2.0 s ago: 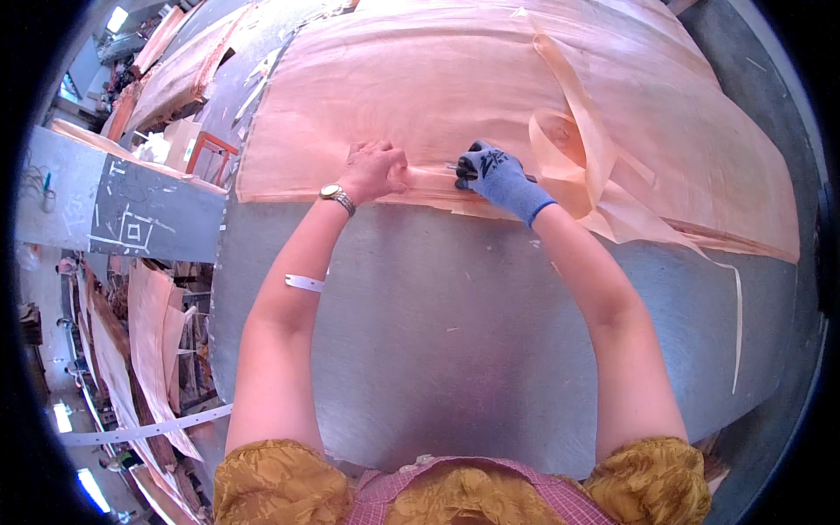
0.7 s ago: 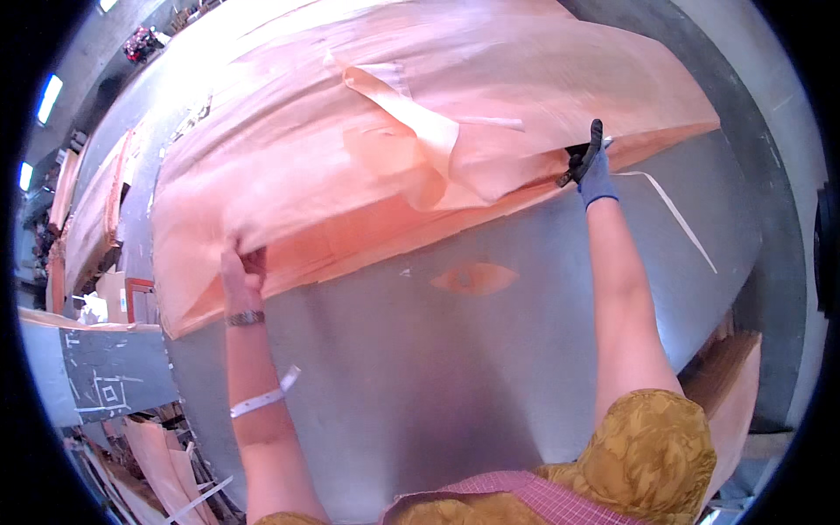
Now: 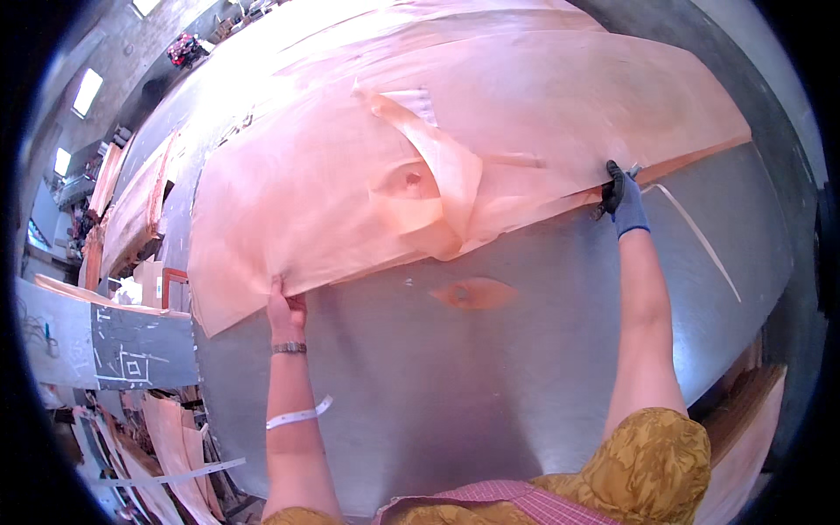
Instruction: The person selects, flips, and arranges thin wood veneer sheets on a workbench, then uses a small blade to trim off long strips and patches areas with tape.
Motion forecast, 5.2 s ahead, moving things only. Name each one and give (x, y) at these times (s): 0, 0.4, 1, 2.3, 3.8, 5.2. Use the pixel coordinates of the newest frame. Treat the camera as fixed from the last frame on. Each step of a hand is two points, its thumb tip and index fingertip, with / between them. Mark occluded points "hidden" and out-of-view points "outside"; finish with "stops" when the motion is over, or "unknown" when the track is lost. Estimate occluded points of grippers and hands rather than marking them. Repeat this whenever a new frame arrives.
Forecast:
large veneer sheet: (453, 151) (434, 136) (455, 112) (503, 224) (464, 284) (464, 284)
long curled veneer strip: (449, 184) (449, 184) (449, 184) (449, 184) (487, 378) (394, 347)
folded veneer scrap: hidden hidden hidden hidden (458, 209) (585, 176)
small utility knife: (619, 188) (617, 161) (620, 130) hidden (471, 262) (598, 127)
left hand: (278, 268)/(286, 262) (306, 288)/(315, 280) (321, 315)/(330, 308) (378, 403)/(380, 397) (488, 386)/(458, 382) (349, 409)/(344, 420)
right hand: (617, 156)/(621, 168) (602, 143)/(600, 145) (607, 116)/(600, 124) (722, 218)/(721, 219) (465, 283)/(460, 277) (583, 144)/(577, 123)

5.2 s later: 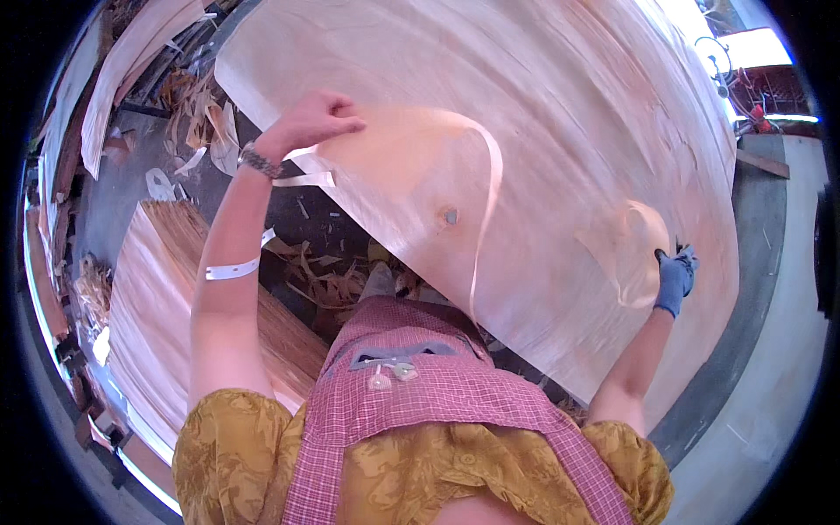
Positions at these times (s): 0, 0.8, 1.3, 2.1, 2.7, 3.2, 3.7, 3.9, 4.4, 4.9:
long curled veneer strip: (413, 138) (452, 182) (442, 193) (455, 205) (454, 205) (446, 207) (438, 209) (408, 206) (362, 271) hidden
folded veneer scrap: (637, 252) (630, 296) stops
leaf-shaped veneer patch: hidden hidden hidden hidden hidden hidden (474, 231) (464, 225) (451, 216) (457, 218)
small utility knife: (680, 252) (531, 264) (459, 225) (527, 262) (489, 235) (505, 299) (469, 276) (470, 280) (467, 271) (498, 241)
left hand: (357, 120)/(338, 123) (401, 195)/(408, 174) (416, 206)/(403, 176) (437, 208)/(416, 174) (438, 210)/(410, 163) unknown
right hand: (663, 242)/(677, 233) (517, 257)/(512, 242) (461, 235)/(463, 224) (528, 270)/(523, 259) (496, 245)/(497, 234) (506, 300)/(511, 289) (459, 279)/(460, 272) (459, 284)/(461, 276) (456, 286)/(466, 269) (473, 255)/(465, 253)

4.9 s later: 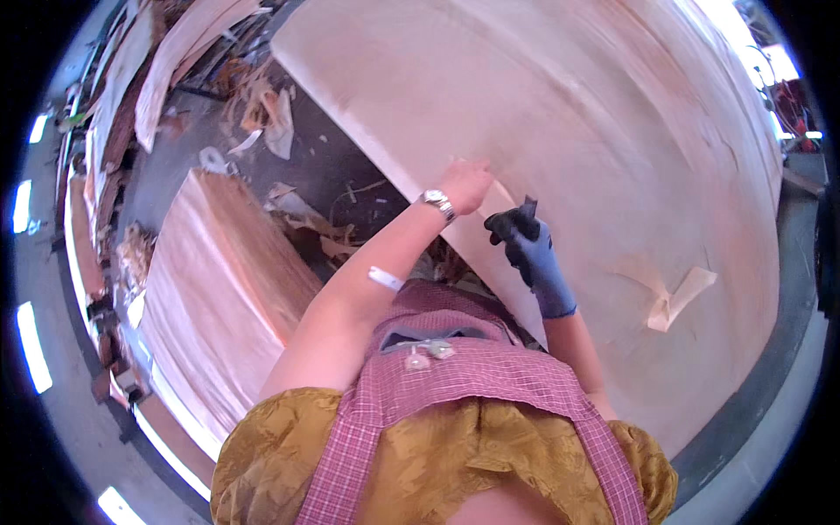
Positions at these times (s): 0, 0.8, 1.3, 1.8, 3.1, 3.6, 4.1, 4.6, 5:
leaf-shaped veneer patch: (493, 197) (503, 202) (502, 206) stops
small utility knife: (526, 214) hidden hidden hidden (473, 145) (492, 146) (507, 141) (515, 149) (522, 169)
white tape strip: hidden hidden (421, 283) (412, 282) (510, 189) (509, 174) (508, 159) (502, 162) (504, 176)
left hand: (469, 188)/(478, 186) (480, 187)/(495, 181) (479, 190)/(489, 183) (481, 201)/(488, 185) (500, 211)/(490, 180) (505, 201)/(479, 164) (504, 203)/(478, 154) (502, 209)/(477, 155) (503, 211)/(479, 157)
right hand: (500, 224)/(494, 224) (426, 285)/(418, 276) (456, 314)/(448, 308) (449, 324)/(435, 314) (467, 158)/(486, 140) (484, 156)/(490, 141) (507, 150)/(507, 156) (519, 167)/(520, 170) (518, 182)/(515, 185)

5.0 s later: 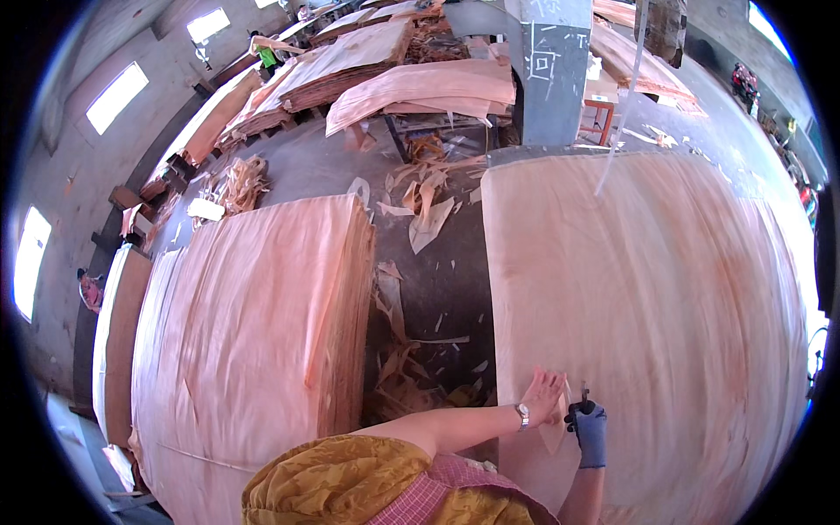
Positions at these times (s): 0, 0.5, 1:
leaf-shaped veneer patch: (553, 423) (554, 401) (549, 401)
small utility knife: (584, 400) (603, 414) (555, 462)
white tape strip: (568, 398) (587, 404) (547, 445)
left hand: (549, 422)/(563, 374) (553, 411)/(559, 363) (543, 435)/(563, 432)
right hand: (575, 408)/(571, 409) (590, 416)/(587, 413) (542, 455)/(537, 453)

